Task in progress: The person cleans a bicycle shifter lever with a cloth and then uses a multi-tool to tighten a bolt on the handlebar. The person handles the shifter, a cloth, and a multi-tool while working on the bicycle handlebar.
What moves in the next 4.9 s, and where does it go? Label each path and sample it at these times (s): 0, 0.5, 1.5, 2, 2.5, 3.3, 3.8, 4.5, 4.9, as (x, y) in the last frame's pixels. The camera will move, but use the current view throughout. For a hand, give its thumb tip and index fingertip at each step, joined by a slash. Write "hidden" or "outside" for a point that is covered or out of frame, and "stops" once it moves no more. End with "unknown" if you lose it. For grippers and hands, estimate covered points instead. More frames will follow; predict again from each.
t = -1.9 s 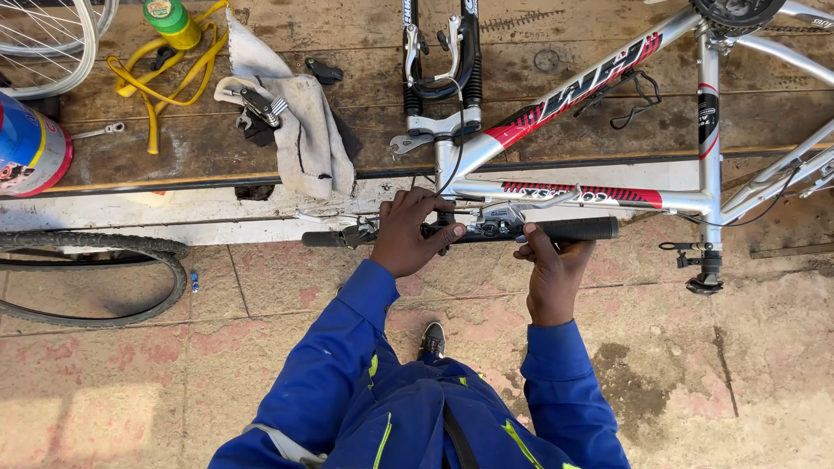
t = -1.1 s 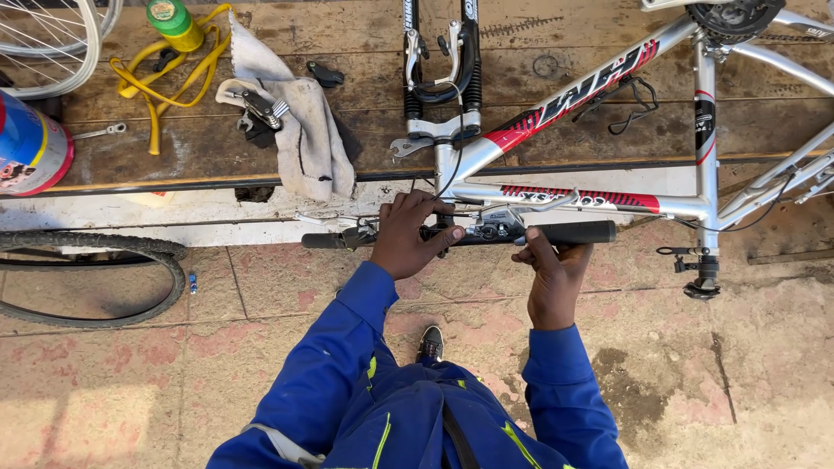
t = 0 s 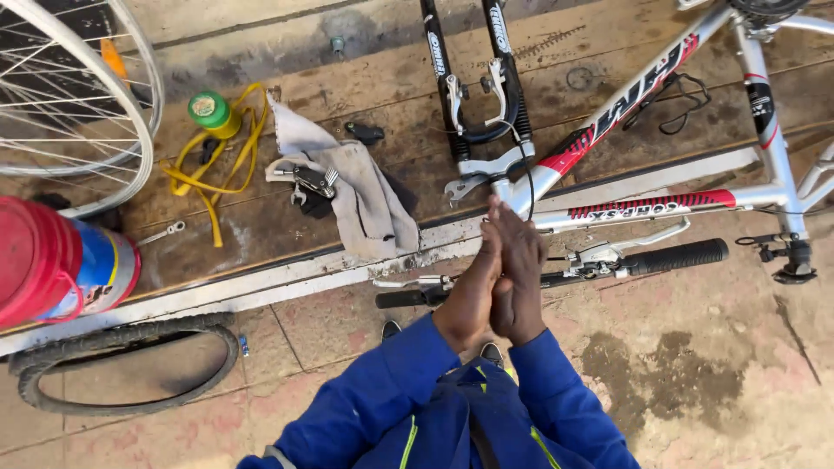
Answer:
black folding multi-tool: (314, 180) (314, 180) (321, 184) (321, 182) (336, 179) (349, 189) (362, 189) (341, 185) (347, 190)
left hand: (486, 220)/(528, 210) (521, 209)/(530, 222) (300, 187)/(306, 182) (281, 179)/(278, 162) (285, 142)/(301, 147) (315, 144)/(322, 150) (325, 165)/(332, 162) (320, 180)/(325, 160) (327, 183)/(328, 174)
right hand: (508, 293)/(485, 212) (560, 249)/(516, 237) (314, 193)/(326, 180) (311, 173)/(317, 168) (333, 154)/(326, 158) (304, 185)/(319, 158) (315, 180)/(337, 160) (286, 202)/(326, 141) (325, 191)/(331, 153)

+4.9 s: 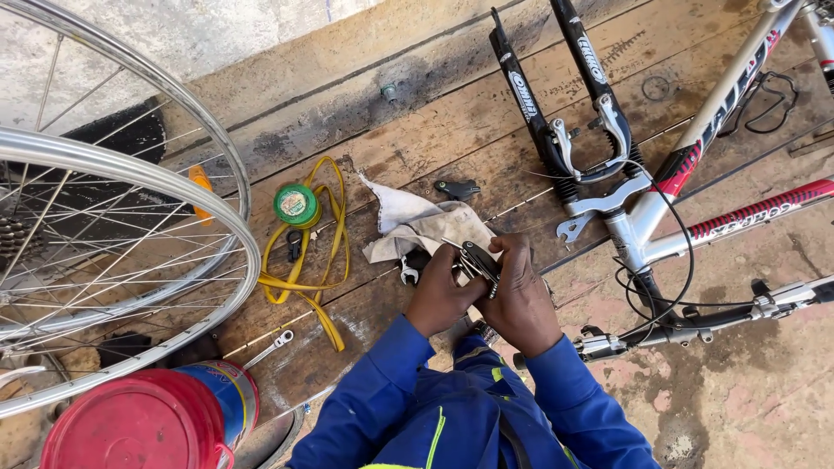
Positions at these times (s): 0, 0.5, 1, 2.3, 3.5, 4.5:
black folding multi-tool: (478, 266) (472, 264) (454, 250) (452, 229) (469, 256) (460, 280)
left hand: (486, 275)/(472, 260) (468, 276)/(471, 253) (449, 256)/(463, 232) (428, 186)/(461, 188) (470, 221)/(491, 233) (464, 239)/(478, 286)
right hand: (484, 284)/(494, 246) (469, 278)/(485, 240) (479, 269)/(485, 249) (455, 304)/(456, 308) (467, 263)/(468, 240) (488, 266)/(462, 235)

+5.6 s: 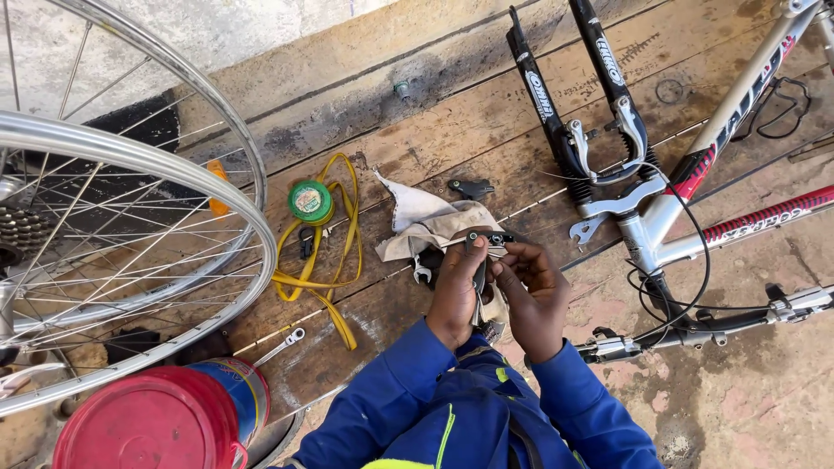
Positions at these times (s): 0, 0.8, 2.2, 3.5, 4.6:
black folding multi-tool: (485, 257) (484, 255) (479, 261) (461, 284) (456, 265)
left hand: (482, 240)/(491, 238) (478, 241)/(487, 235) (477, 238)/(487, 236) (463, 255)/(484, 270) (441, 246)/(483, 247)
right hand: (497, 263)/(507, 247) (500, 256)/(501, 245) (493, 257)/(518, 236) (484, 260)/(477, 260) (494, 259)/(494, 240)

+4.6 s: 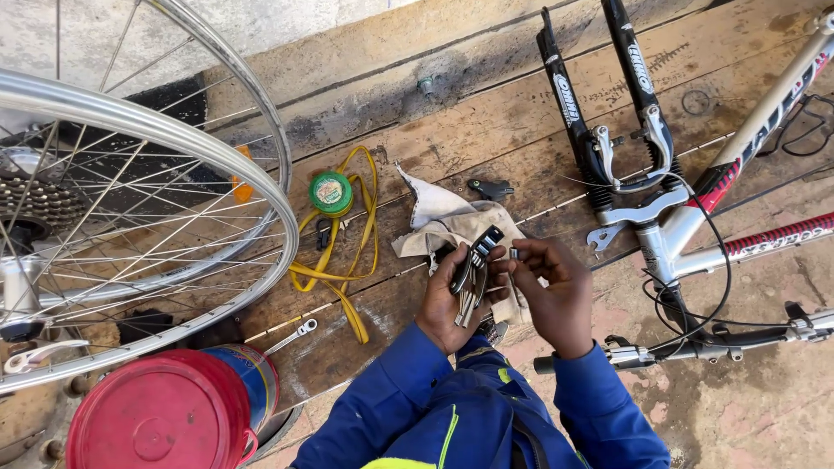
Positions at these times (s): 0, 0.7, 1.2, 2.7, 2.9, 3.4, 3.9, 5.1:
black folding multi-tool: (476, 266) (484, 284) (490, 294) (483, 294) (483, 293) (484, 292) (478, 290) (495, 264)
left hand: (461, 246)/(503, 250) (484, 257)/(511, 283) (494, 264)/(514, 295) (492, 263)/(504, 292) (494, 263)/(508, 295) (487, 263)/(506, 291) (475, 259)/(500, 278) (484, 243)/(491, 250)
right hand: (516, 263)/(517, 243) (515, 266)/(525, 246) (530, 272)/(526, 252) (521, 264)/(524, 264) (522, 265)/(524, 270) (521, 270)/(518, 256) (505, 274)/(511, 261) (512, 319)/(521, 243)

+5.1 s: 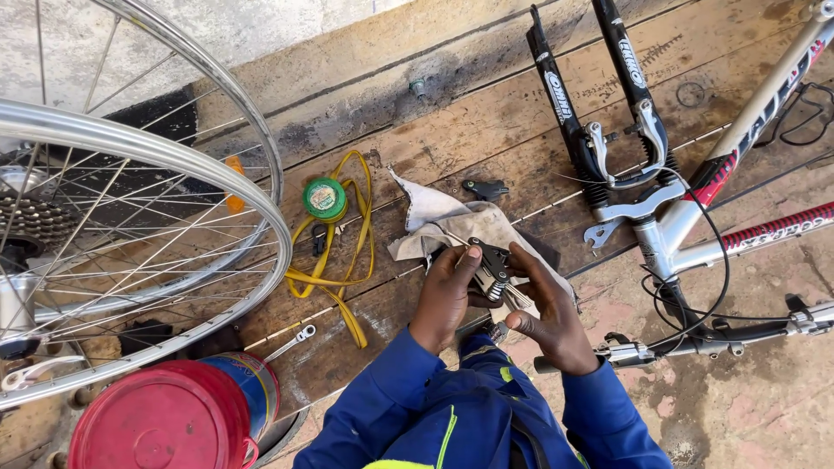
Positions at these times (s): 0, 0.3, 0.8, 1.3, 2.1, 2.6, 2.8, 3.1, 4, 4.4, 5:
black folding multi-tool: (489, 267) (488, 275) (476, 260) (476, 261) (468, 254) (485, 262) (484, 263) (502, 269) (520, 279) (520, 278) (501, 273)
left hand: (477, 246)/(485, 252) (488, 248)/(482, 242) (483, 245)/(473, 240) (457, 231)/(472, 240) (479, 244)/(471, 229) (503, 258)/(497, 247) (502, 255)/(500, 242) (503, 265)/(506, 240) (505, 283)/(517, 237) (511, 294)/(517, 240) (515, 282)/(503, 232)
right hand: (506, 322)/(515, 244) (487, 350)/(499, 247) (475, 276)/(478, 236) (470, 274)/(470, 254) (488, 271)/(480, 259) (490, 275)/(500, 278) (488, 279)/(497, 268) (494, 282)/(491, 270) (515, 280)/(509, 276) (517, 276)/(514, 279) (515, 268)/(497, 273)

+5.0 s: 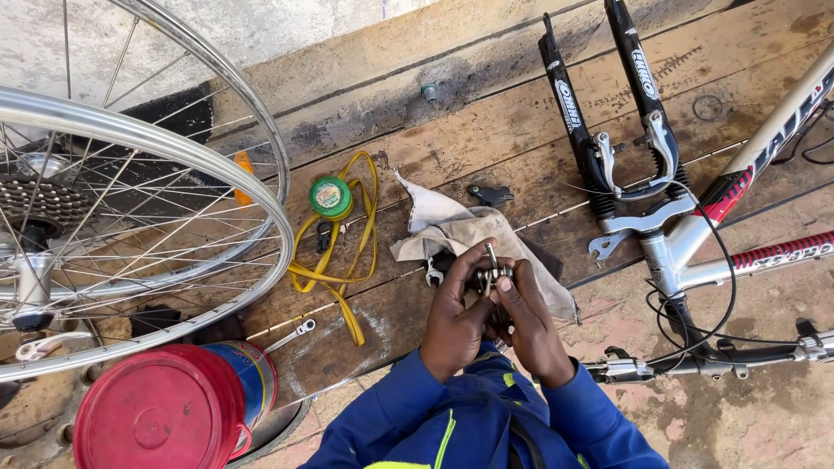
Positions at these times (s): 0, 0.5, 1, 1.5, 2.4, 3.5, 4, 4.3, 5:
black folding multi-tool: (493, 280) (495, 288) (483, 300) (479, 304) (490, 322) (490, 286) (506, 284) (508, 285) (507, 299)
left hand: (505, 290)/(496, 239) (501, 302)/(487, 248) (466, 264)/(473, 275) (466, 259)/(473, 275) (496, 281)/(499, 290) (457, 251)/(469, 245) (498, 266)/(486, 260) (492, 268)/(494, 269) (471, 279)/(503, 282)
right hand: (507, 276)/(490, 280) (492, 298)/(491, 287) (472, 309)/(474, 299) (468, 314)/(469, 294) (498, 291)/(482, 297) (488, 291)/(475, 287) (497, 283)/(488, 281) (500, 281)/(487, 285) (500, 288)/(490, 283)

